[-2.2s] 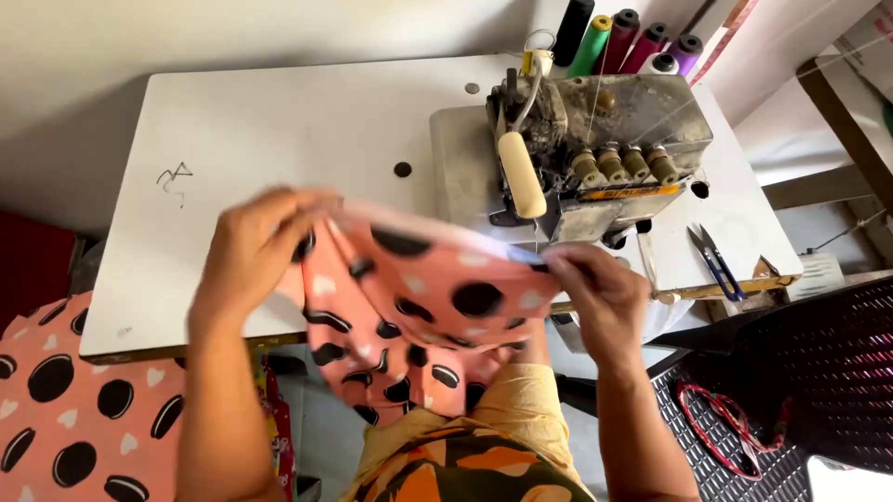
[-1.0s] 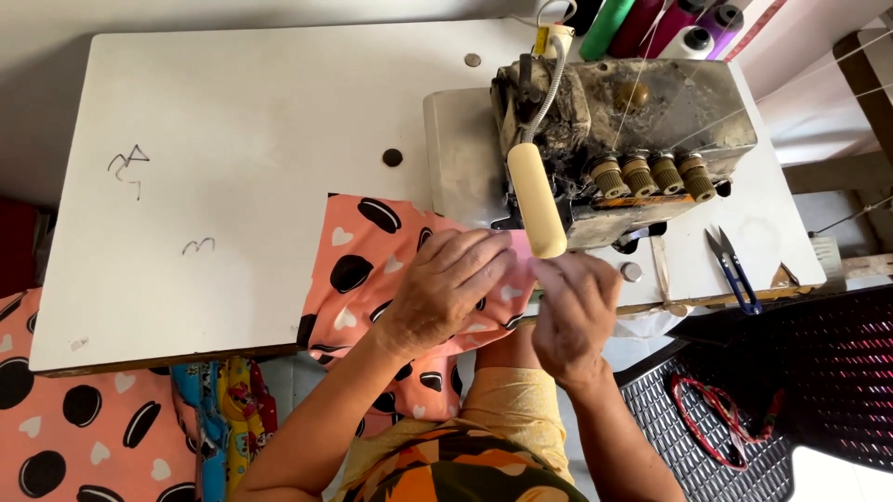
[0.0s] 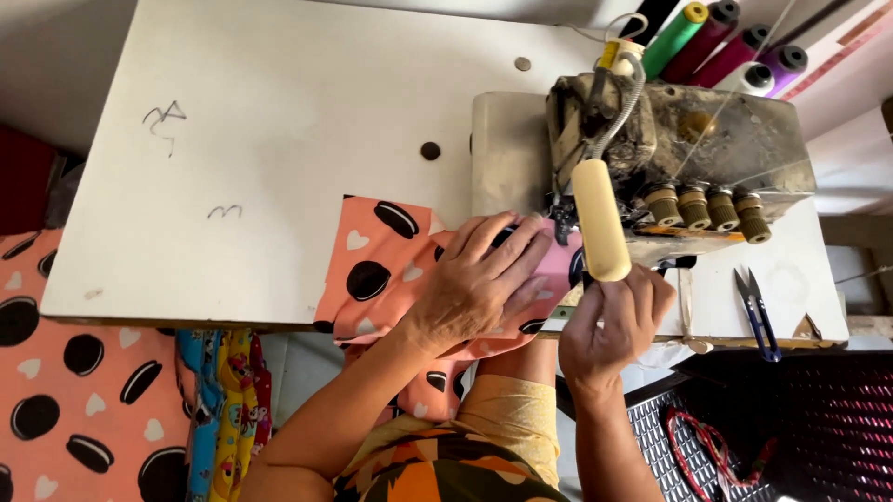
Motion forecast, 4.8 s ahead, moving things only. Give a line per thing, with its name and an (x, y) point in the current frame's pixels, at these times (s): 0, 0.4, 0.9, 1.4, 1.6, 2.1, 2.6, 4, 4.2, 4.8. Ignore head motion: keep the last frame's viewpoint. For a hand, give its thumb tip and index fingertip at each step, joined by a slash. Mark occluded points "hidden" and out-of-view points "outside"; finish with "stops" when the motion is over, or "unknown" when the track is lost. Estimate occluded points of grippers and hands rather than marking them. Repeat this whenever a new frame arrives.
pink cookie-print fabric piece: (405, 286) (476, 296) (460, 288) (460, 288) (460, 288) (460, 288) (460, 288) (531, 280) (535, 277) (527, 265)
pink cookie-print fabric piece: (87, 397) (87, 397) (87, 397) outside outside outside hidden (479, 384) (512, 373) (552, 351)
left hand: (549, 276)/(552, 235) (418, 290)/(402, 285) outside (132, 336)/(146, 328) (103, 343)/(102, 368) outside unknown
right hand: (607, 283)/(597, 276) (532, 364)/(538, 361) (460, 413)/(460, 416) (420, 434)/(418, 424) (418, 438)/(413, 430) outside/(316, 458) outside (531, 341)/(530, 338) (546, 335)/(549, 334) (560, 335)/(567, 336)

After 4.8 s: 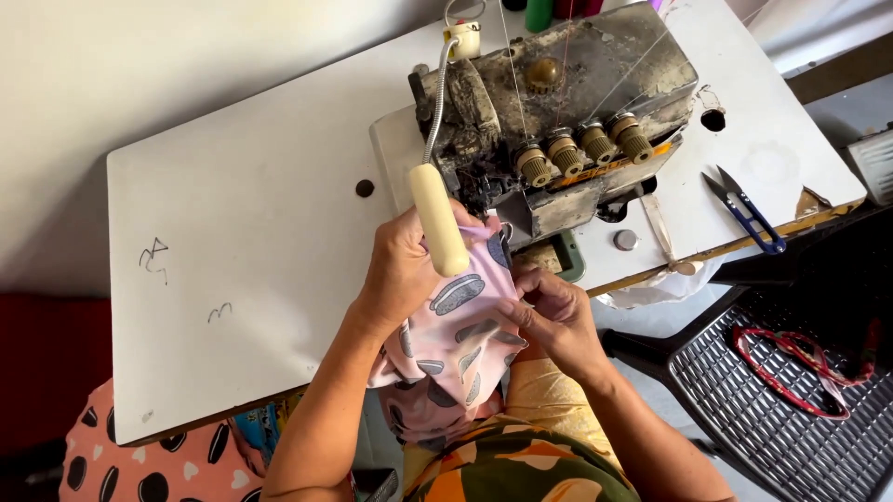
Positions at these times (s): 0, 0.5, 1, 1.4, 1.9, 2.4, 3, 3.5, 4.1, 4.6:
pink cookie-print fabric piece: (449, 335) (454, 334) (452, 342) (453, 341) (455, 342) (452, 348) (447, 359) (375, 390) (430, 385) (436, 368)
left hand: (487, 239)/(475, 220) (484, 242)/(467, 230) (482, 253)/(474, 233) (484, 254)/(468, 221) (476, 258)/(458, 213) (468, 251)/(443, 204) (462, 255)/(434, 218) (469, 299)/(466, 278) (457, 286)/(451, 254) (444, 269)/(450, 247)
right hand: (498, 309)/(509, 307) (501, 302)/(509, 311) (506, 308)/(513, 325) (494, 307)/(504, 301) (506, 299)/(514, 306) (495, 290)/(487, 255) (492, 292)/(478, 252) (497, 305)/(489, 259) (492, 286)/(498, 244) (484, 284)/(492, 277)

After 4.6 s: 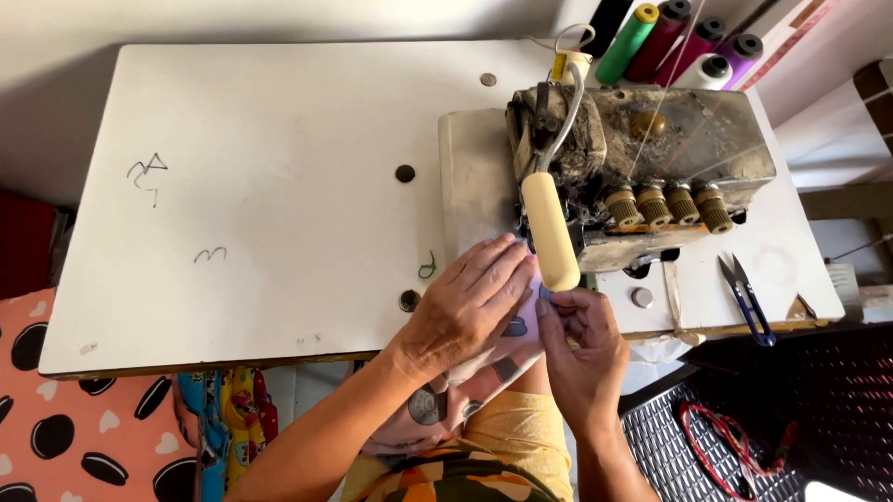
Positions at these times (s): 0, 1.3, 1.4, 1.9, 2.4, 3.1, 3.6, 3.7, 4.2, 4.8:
pink cookie-print fabric piece: (467, 379) (477, 352) (474, 359) (446, 334) (448, 345) (465, 357) (453, 383) (459, 393) (458, 372) (461, 357)
left hand: (518, 283)/(533, 263) (455, 360)/(451, 349) (427, 378)/(435, 362) (503, 386)/(502, 379) (477, 408)/(488, 399) (531, 448)/(544, 450) (528, 329)/(548, 305) (538, 316)/(557, 293) (523, 306)/(536, 287) (513, 267)/(527, 253)
right hand: (542, 308)/(550, 303) (522, 360)/(537, 338) (533, 374)/(543, 361) (530, 371)/(539, 356) (516, 367)/(527, 361) (552, 394)/(543, 385) (535, 379)/(554, 369) (536, 388)/(551, 377) (536, 382)/(553, 370) (533, 349)/(553, 334)

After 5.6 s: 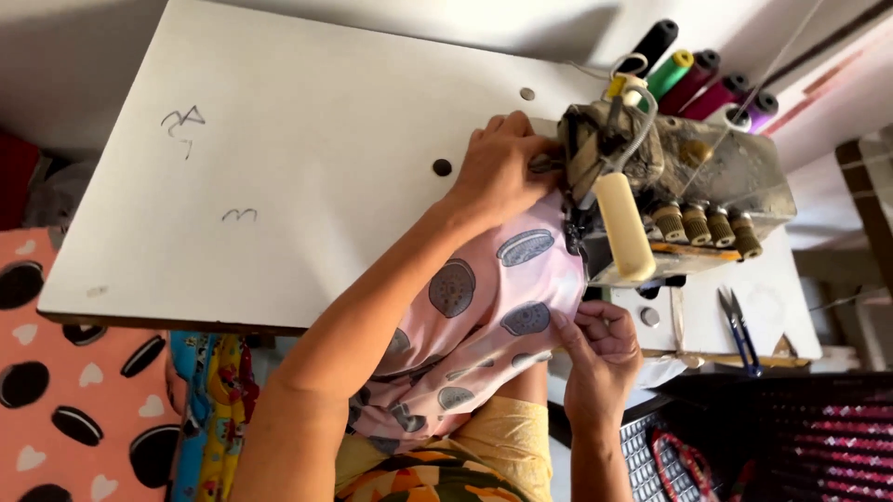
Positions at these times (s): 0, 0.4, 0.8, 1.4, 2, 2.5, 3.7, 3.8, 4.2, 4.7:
pink cookie-print fabric piece: hidden hidden hidden hidden hidden hidden hidden hidden (536, 391) (553, 401)
pink cookie-print fabric piece: (467, 321) (450, 316) (448, 315) (474, 306) (498, 295) (506, 295) (451, 334) (454, 330) (463, 328) (484, 329)
left hand: (558, 178)/(562, 155) (524, 164)/(522, 167) (520, 218)/(527, 208) (527, 226)/(524, 234) (546, 216)/(558, 221) (532, 232)/(527, 176) (513, 431)/(513, 420) (509, 430)/(511, 423) (505, 425)/(501, 418) (535, 456)/(553, 452)
right hand: (559, 316)/(582, 311) (555, 321)/(567, 309) (546, 316)/(556, 303) (550, 315)/(564, 303) (555, 318)/(568, 318) (560, 326)/(575, 316) (540, 399)/(529, 403) (558, 398)/(535, 401) (508, 427)/(519, 419) (533, 442)/(539, 428)

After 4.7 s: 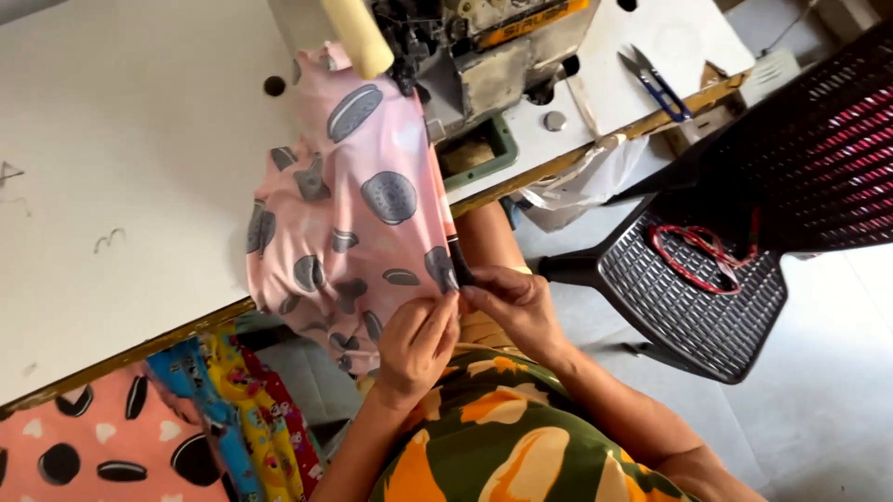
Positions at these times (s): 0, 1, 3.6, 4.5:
pink cookie-print fabric piece: (349, 216) (342, 217) (453, 211) (428, 224)
right hand: (462, 294)/(464, 279) (455, 284)/(453, 283) (530, 293)/(524, 292) (518, 280)/(515, 282)

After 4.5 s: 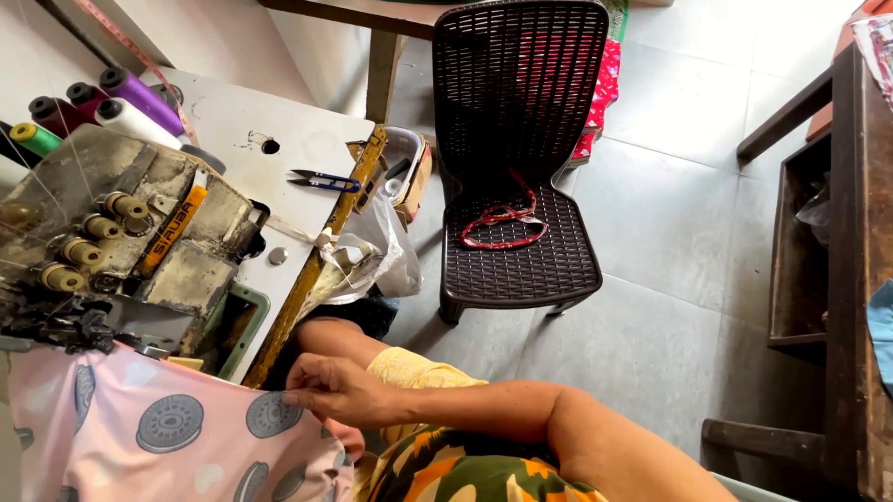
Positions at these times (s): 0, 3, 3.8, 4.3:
clear plastic bag: (815, 212) (809, 184) (787, 178) (763, 197)
right hand: (287, 398)/(294, 398) (776, 222)/(791, 211) (738, 240)/(724, 221) (805, 222)/(814, 253)

